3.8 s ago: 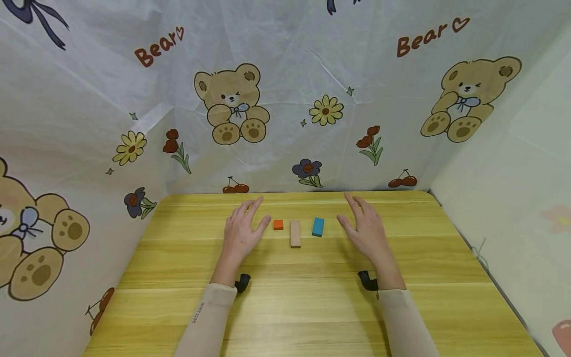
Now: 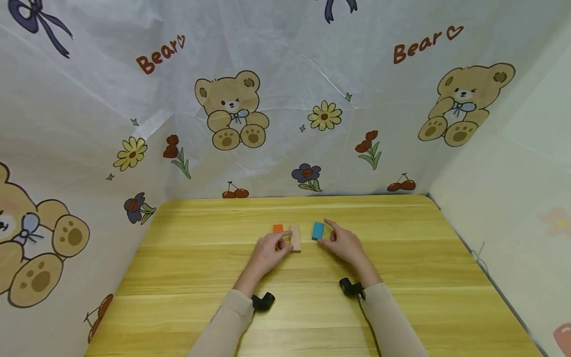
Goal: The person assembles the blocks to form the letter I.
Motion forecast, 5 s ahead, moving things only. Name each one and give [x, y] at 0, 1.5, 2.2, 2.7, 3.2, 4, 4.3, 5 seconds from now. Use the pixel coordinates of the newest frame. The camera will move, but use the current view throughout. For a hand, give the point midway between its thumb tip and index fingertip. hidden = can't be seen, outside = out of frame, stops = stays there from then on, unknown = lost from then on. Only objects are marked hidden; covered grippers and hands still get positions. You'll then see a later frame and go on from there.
blue rectangular block: [318, 231] [319, 232] [319, 233] [321, 232] [319, 232] [316, 234] [312, 237] [306, 246]
right hand: [325, 230] [325, 233] [326, 234] [326, 234] [326, 234] [323, 237] [319, 239] [311, 248]

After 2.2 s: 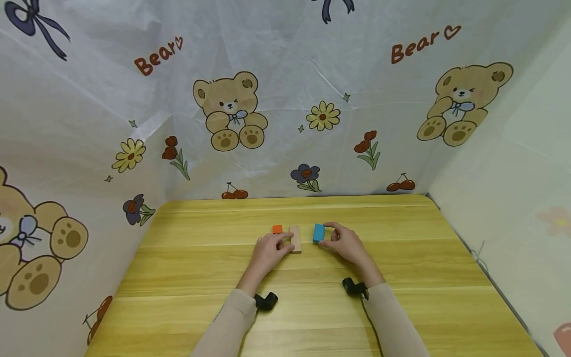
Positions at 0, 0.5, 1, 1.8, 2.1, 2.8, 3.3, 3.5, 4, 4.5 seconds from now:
blue rectangular block: [319, 233] [320, 233] [318, 233] [315, 235] [311, 237] [305, 246] [302, 251] [301, 252] [298, 256] [298, 259]
right hand: [325, 235] [326, 234] [325, 235] [322, 237] [318, 240] [310, 248] [307, 253] [306, 255] [304, 258] [304, 261]

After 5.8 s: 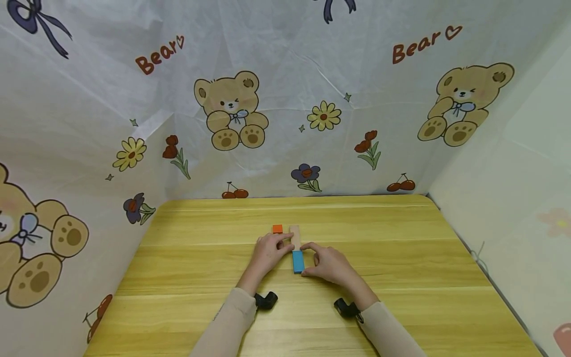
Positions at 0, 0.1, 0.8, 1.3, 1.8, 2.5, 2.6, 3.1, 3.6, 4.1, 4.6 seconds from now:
left hand: [298, 241] [298, 242] [300, 245] [301, 246] [301, 247] [301, 248] [301, 248] [301, 246] [297, 241] [292, 236] [285, 231]

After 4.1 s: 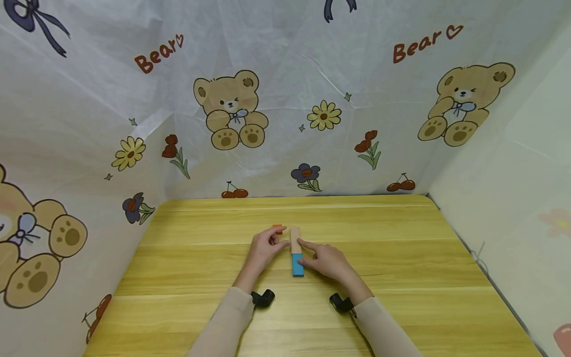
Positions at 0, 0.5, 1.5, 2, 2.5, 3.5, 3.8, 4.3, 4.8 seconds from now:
left hand: [292, 236] [285, 231] [281, 229] stops

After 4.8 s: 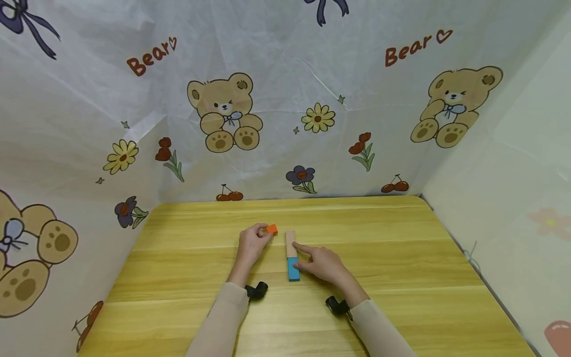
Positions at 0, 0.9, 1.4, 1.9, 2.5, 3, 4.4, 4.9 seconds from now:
small orange block: [272, 229] [272, 223] [274, 223] [279, 221] [282, 219] [284, 220] [289, 224] [289, 224]
left hand: [274, 230] [275, 225] [277, 224] [282, 223] [285, 221] [287, 221] stops

